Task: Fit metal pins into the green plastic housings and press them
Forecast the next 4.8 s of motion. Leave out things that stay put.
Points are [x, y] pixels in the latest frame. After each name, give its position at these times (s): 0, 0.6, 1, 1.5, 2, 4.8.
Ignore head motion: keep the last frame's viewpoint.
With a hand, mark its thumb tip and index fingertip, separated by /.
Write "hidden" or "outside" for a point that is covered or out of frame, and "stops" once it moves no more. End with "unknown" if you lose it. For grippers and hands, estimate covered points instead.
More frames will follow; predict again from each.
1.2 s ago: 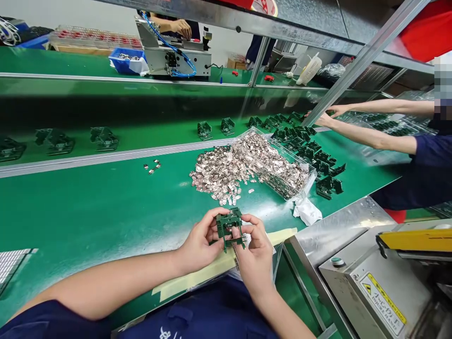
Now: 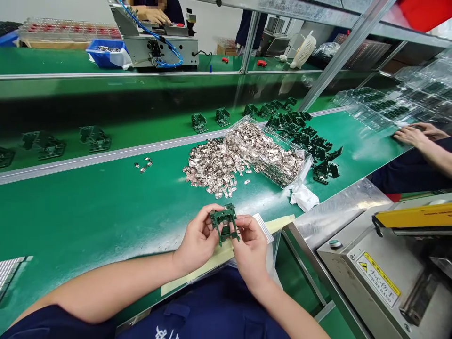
green plastic housing: [225, 223] [263, 236] [265, 222] [262, 220] [266, 225] hidden
green plastic housing: hidden outside outside outside outside [192, 123]
left hand: [227, 224]/[223, 211] [270, 242]/[262, 223] [267, 229]/[260, 210] [265, 226]/[258, 209] [262, 230]/[263, 214] [201, 132]/[193, 118]
right hand: [230, 225]/[233, 225] [278, 251]/[276, 248] [256, 248]/[248, 258] [248, 257]/[250, 269] [270, 229]/[266, 232] unknown

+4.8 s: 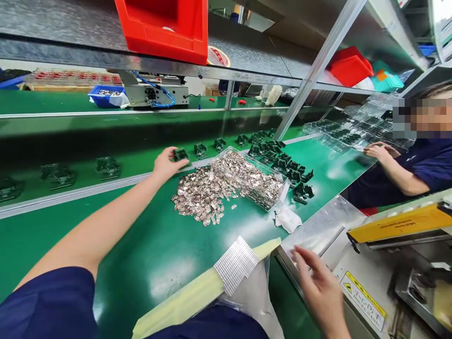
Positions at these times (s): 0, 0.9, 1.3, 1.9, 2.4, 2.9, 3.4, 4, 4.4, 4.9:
green plastic housing: [108, 168] [107, 159] [141, 218] [176, 243] [205, 263] [206, 267] [219, 276] [254, 253] [250, 254] [247, 252]
small metal clip: hidden [240, 211] [230, 235] [206, 256] hidden hidden hidden hidden hidden hidden
left hand: [190, 163]/[182, 151] [122, 163]/[108, 153] [156, 217]/[144, 202] [187, 252]/[178, 228] [209, 277]/[204, 249] [206, 271]/[204, 253] [218, 279]/[216, 260] [252, 254]/[249, 239] [251, 256]/[243, 241] [247, 256]/[243, 240]

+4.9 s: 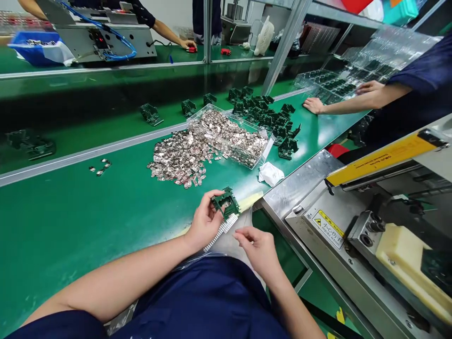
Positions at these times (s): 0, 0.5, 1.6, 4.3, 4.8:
green plastic housing: [439, 264] [439, 264] outside [142, 116] [142, 116]
small metal clip: hidden hidden hidden [207, 160] [218, 169]
left hand: [226, 207]/[223, 194] [225, 212]/[225, 198] outside [87, 116]/[61, 105] unknown
right hand: [235, 233]/[233, 237] [231, 209]/[229, 215] outside [209, 160]/[211, 161] [230, 184]/[232, 185]

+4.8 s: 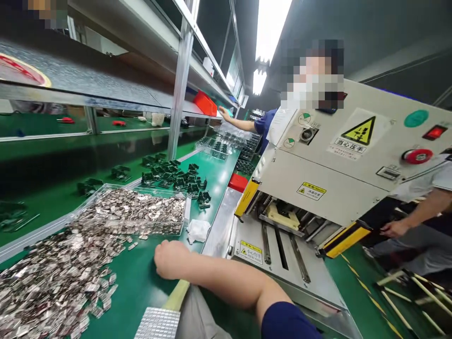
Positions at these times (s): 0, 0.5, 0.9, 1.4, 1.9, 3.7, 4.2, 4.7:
green plastic housing: hidden hidden outside outside outside [147, 297] [147, 320] [157, 322]
small metal clip: [130, 264] [155, 270] outside hidden hidden hidden hidden hidden
right hand: [154, 270]/[156, 270] [157, 267]/[153, 273] outside outside outside outside [161, 319]/[154, 325] [149, 326]/[165, 315]

